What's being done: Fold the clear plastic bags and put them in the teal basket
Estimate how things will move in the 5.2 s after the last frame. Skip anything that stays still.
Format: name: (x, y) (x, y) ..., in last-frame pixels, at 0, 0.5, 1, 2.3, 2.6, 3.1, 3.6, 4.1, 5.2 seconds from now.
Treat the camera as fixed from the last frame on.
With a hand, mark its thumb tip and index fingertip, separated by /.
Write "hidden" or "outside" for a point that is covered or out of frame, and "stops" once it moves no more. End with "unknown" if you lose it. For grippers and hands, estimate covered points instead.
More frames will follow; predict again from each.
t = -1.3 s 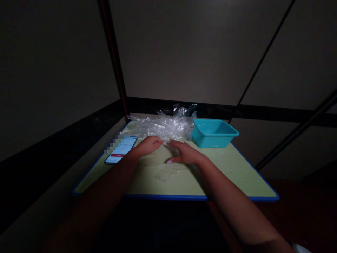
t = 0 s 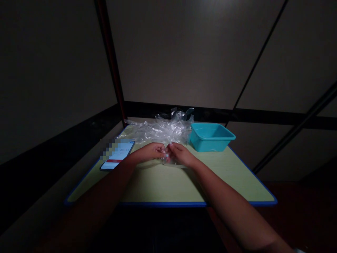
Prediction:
clear plastic bag: (166, 157) (161, 158) (161, 159) (160, 159) (160, 166) (156, 165) (161, 167) (165, 166) (164, 165)
left hand: (167, 157)/(164, 155) (161, 142)/(158, 142) (164, 147)/(161, 150) (153, 130)/(155, 138) (161, 142)/(159, 155) (156, 135)/(158, 143) (164, 145)/(164, 153) stops
right hand: (166, 147)/(167, 153) (165, 168)/(168, 165) (166, 170)/(168, 167) (167, 151)/(170, 156) (167, 156)/(163, 164) (161, 165)/(161, 172) (165, 160)/(162, 170) (168, 169)/(183, 178) (166, 161)/(173, 174)

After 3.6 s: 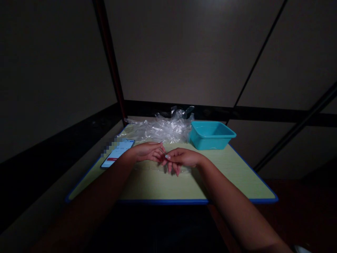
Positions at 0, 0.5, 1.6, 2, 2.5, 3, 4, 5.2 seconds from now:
clear plastic bag: (161, 165) (165, 164) (164, 163) (166, 165) (158, 161) (159, 158) (152, 159) (152, 156)
left hand: (164, 144)/(164, 151) (164, 143)/(164, 151) (164, 142)/(164, 153) (163, 141)/(166, 155) (157, 136)/(157, 142) (152, 133)/(154, 138) (153, 132)/(153, 139) (151, 129)/(151, 137)
right hand: (164, 158)/(162, 168) (168, 167)/(183, 175) (166, 159)/(172, 172) (165, 160)/(174, 173) (168, 160)/(171, 167) (167, 150)/(169, 150) unknown

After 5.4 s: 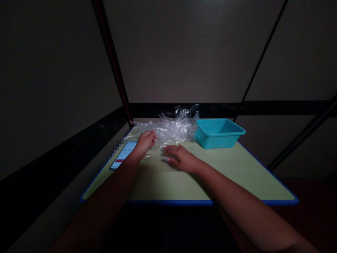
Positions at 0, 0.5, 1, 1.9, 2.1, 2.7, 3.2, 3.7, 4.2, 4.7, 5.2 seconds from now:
clear plastic bag: (159, 157) (159, 159) (162, 159) (167, 159) (165, 159) (178, 159) (180, 156) (178, 157) (177, 161) (180, 160) (181, 158)
left hand: (155, 129)/(156, 137) (155, 129)/(156, 137) (156, 130)/(157, 138) (159, 132)/(159, 141) (160, 133)/(161, 142) (178, 167)/(181, 150) (176, 159)/(181, 160) (166, 157)/(173, 155) (164, 160)/(167, 161) (165, 156)/(163, 158) (166, 152)/(161, 155)
right hand: (167, 161)/(163, 156) (171, 177)/(170, 180) (179, 187)/(162, 177) (183, 184)/(171, 176) (183, 183)/(171, 175) (188, 169)/(181, 168) (190, 161)/(183, 152) (191, 159)/(183, 156) (194, 164)/(186, 164) (196, 158)/(194, 159) (197, 152)/(198, 155)

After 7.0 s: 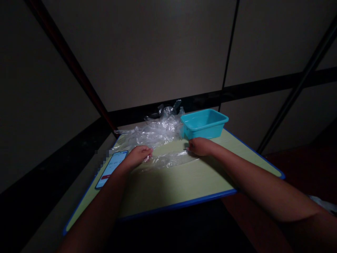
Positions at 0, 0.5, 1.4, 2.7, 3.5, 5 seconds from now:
clear plastic bag: (170, 159) (170, 160) (169, 160) (170, 158) (166, 158) (162, 159)
left hand: (154, 149)/(150, 157) (153, 161)/(149, 162) (152, 156)/(148, 159) (152, 150)/(149, 156) (153, 150)/(150, 156) (142, 142)/(143, 141)
right hand: (187, 149)/(191, 150) (190, 150)/(192, 151) (190, 151)/(190, 152) (191, 150)/(194, 152) (177, 165)/(173, 148) (176, 164)/(172, 150)

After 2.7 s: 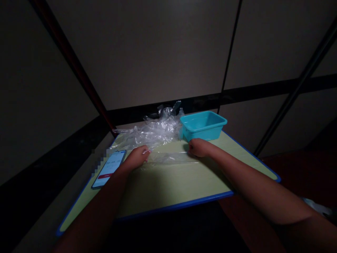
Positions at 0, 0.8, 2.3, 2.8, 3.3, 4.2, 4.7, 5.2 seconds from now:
clear plastic bag: (168, 159) (164, 159) (160, 159) (159, 163) (159, 163) (162, 166) (159, 166) (157, 165)
left hand: (151, 151)/(147, 156) (151, 151)/(148, 156) (140, 142)/(141, 141) (213, 172)/(198, 152) (200, 157)/(187, 148) (169, 173)/(155, 165) (190, 177)/(182, 164) (130, 171)/(142, 169)
right hand: (190, 151)/(192, 153) (175, 166)/(171, 149) (174, 165)/(171, 151) unknown

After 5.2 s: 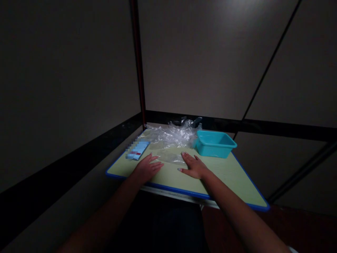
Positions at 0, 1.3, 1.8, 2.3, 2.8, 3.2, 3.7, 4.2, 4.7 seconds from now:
left hand: (152, 155)/(159, 157) (146, 144)/(153, 146) (152, 159)/(156, 154) (153, 155)/(153, 158) (164, 160)/(164, 156) (167, 160)/(168, 162) (151, 155)/(154, 154) (153, 148)/(154, 148) (157, 152)/(155, 152)

